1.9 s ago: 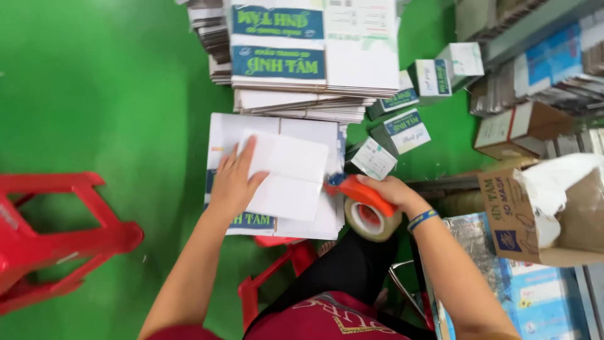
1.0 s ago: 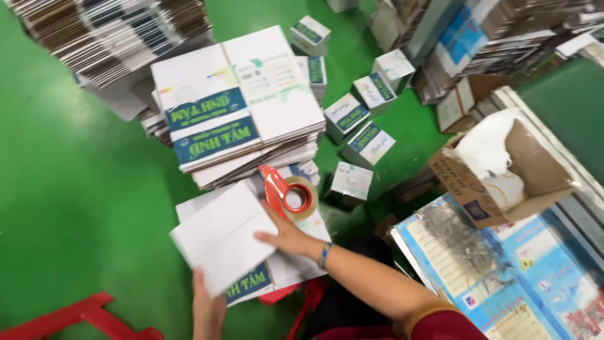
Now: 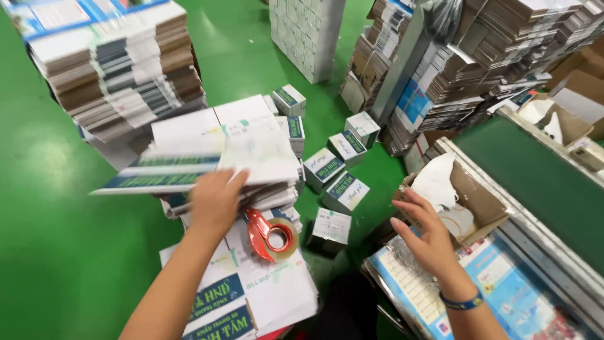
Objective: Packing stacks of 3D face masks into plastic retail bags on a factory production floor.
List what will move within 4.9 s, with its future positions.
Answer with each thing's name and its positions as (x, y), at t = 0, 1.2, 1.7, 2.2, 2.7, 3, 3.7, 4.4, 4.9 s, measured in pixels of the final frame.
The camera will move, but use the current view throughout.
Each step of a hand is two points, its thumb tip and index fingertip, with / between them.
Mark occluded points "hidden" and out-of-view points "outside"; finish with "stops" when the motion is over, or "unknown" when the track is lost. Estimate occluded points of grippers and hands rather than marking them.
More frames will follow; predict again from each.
orange tape dispenser: (270, 236) (270, 236) (270, 236) (270, 236) (272, 235) (281, 228) (310, 247) (298, 256) (306, 255)
white and blue Thank you box: (208, 165) (178, 298) (194, 291) (199, 298) (206, 289) (221, 291) (243, 277) (243, 281) (251, 287)
left hand: (236, 191)/(244, 174) outside/(196, 336) outside/(219, 309) (189, 317)/(109, 318) (177, 317)/(161, 301) (188, 317)/(174, 299) (219, 284)/(204, 255) (217, 271)/(215, 254) (241, 249)/(256, 262)
right hand: (396, 222)/(395, 203) (238, 253)/(234, 236) (206, 271)/(219, 254) (197, 285)/(197, 257) (271, 254)/(271, 239) (275, 248)/(282, 241) (295, 269)/(300, 263) (307, 254)/(312, 260) (311, 258)/(316, 260)

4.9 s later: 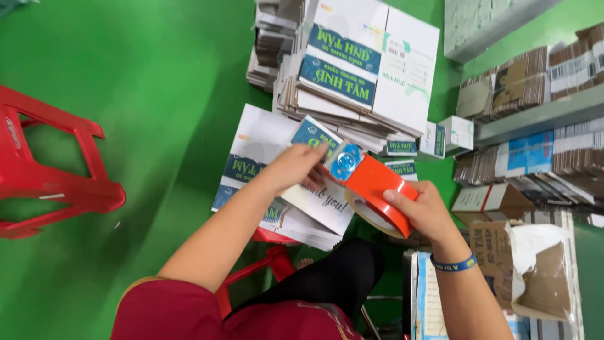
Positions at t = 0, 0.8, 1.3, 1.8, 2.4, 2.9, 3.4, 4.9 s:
orange tape dispenser: (376, 189) (362, 178) (340, 177) (341, 175) (387, 205) (408, 240) (374, 237) (403, 57)
white and blue Thank you box: (319, 184) (329, 191) (318, 195) (314, 198) (320, 185) (322, 183) (320, 165) (281, 204)
left hand: (325, 147)/(326, 166) (291, 130)/(286, 135) (291, 152)/(283, 150) (303, 188)/(304, 111) (298, 192)/(309, 124) (283, 191)/(293, 126) (276, 176)/(280, 113) (230, 172)/(239, 170)
right hand: (387, 195)/(382, 198) (372, 182)/(376, 191) (342, 165)/(360, 181) (345, 159)/(361, 178) (397, 198)/(399, 205) (416, 225)/(419, 239) (392, 210)/(374, 223) (326, 196)/(316, 184)

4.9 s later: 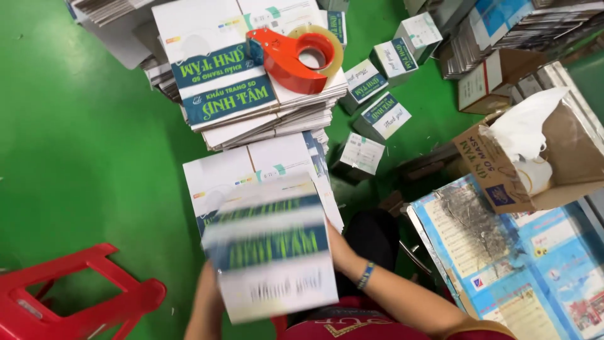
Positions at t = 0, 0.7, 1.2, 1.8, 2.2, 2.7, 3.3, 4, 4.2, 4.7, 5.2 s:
white and blue Thank you box: (272, 253) (253, 192) (207, 192) hidden hidden hidden (228, 173) stops
left hand: (221, 240)/(231, 229) (284, 247)/(278, 202) (279, 252)/(275, 227) (416, 281)/(428, 264) (537, 306)/(567, 294) outside (549, 331)/(598, 284) outside/(527, 301) outside outside outside
right hand: (314, 215)/(304, 203) (290, 165)/(289, 138) (300, 213)/(302, 184) outside outside outside outside/(594, 333) outside/(509, 323) outside outside outside

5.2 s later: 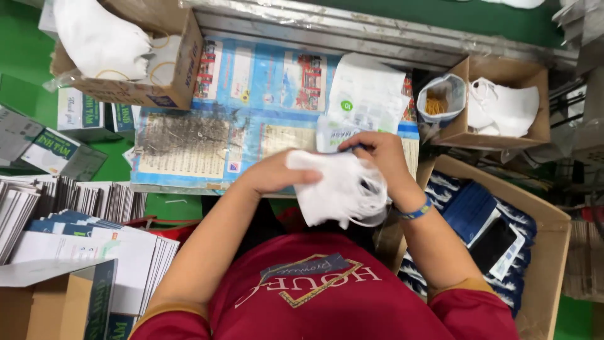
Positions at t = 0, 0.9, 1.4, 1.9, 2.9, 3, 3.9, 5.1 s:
stack of white face masks: (338, 189) (318, 175) (297, 162) hidden hidden hidden hidden hidden
stack of white face masks: outside outside outside outside outside outside outside (286, 193)
white and navy plastic mask bag: (351, 137) (355, 137) (342, 141) (306, 212) (276, 165) (251, 120) (238, 117) (238, 117)
left hand: (318, 181)/(327, 171) (300, 168)/(307, 149) (301, 160)/(303, 150) (321, 228)/(326, 217) (272, 127)/(270, 119) (256, 101)/(257, 80) outside (282, 179)/(278, 154)
right hand: (356, 150)/(345, 143) (337, 157)/(331, 143) (309, 172)/(306, 141) (317, 214)/(310, 197) (354, 146)/(348, 137) (352, 110)/(355, 93) outside (294, 181)/(294, 165)

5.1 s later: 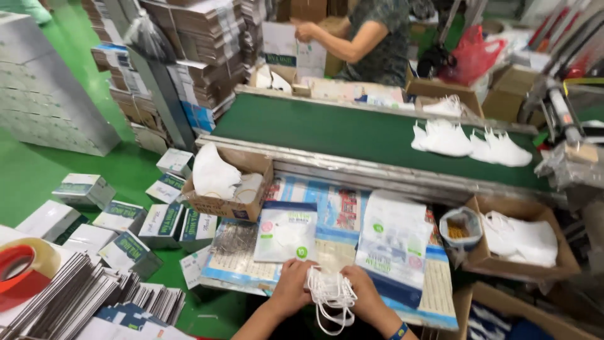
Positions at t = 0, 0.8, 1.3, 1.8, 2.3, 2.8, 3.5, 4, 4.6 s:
stack of white face masks: (330, 293) (350, 275) outside (365, 279) (354, 283) hidden hidden hidden hidden
white and navy plastic mask bag: (392, 255) (391, 259) (392, 254) (393, 268) (389, 264) (364, 317) (368, 332) (348, 316) (345, 297)
left hand: (321, 295)/(319, 270) (333, 303)/(333, 284) outside (358, 281)/(364, 268) (343, 292)/(344, 281) (358, 316)/(368, 306) (357, 313)/(351, 289) (332, 297)/(327, 292) (319, 283)/(314, 271)
right hand: (331, 299)/(332, 283) (392, 291)/(392, 282) (387, 279)/(381, 267) (389, 276)/(382, 265) (372, 285)/(367, 262) (351, 330)/(343, 304) (376, 319)/(371, 310) (367, 301)/(366, 298) (368, 284)/(367, 282)

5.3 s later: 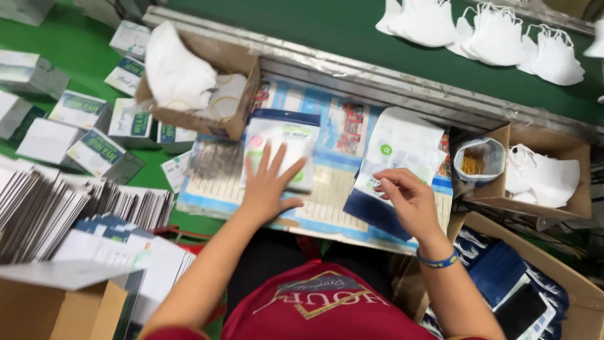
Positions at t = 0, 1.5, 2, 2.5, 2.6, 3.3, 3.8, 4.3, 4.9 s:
stack of white face masks: (420, 21) (319, 205) (308, 208) (333, 239) (346, 287) (376, 275) (367, 221) (346, 212) hidden
white and navy plastic mask bag: (280, 153) (296, 135) stops
white and navy plastic mask bag: (392, 181) (392, 181) (392, 181) (392, 181) (392, 181) (397, 177) (404, 186) (391, 197) (367, 287)
left hand: (302, 199)/(306, 155) (304, 220)/(302, 184) (296, 208)/(298, 189) (308, 246)/(308, 222) (307, 264)/(311, 249) (364, 265)/(368, 248) (353, 205)/(357, 194) (351, 210)/(356, 200) (352, 294)/(353, 290)
right hand: (384, 182)/(377, 176) (318, 227)/(317, 193) (305, 218)/(309, 194) (320, 251)/(316, 225) (351, 239)/(350, 222) (393, 203)/(388, 191) (388, 206)/(386, 189) (357, 227)/(357, 200) (359, 282)/(356, 265)

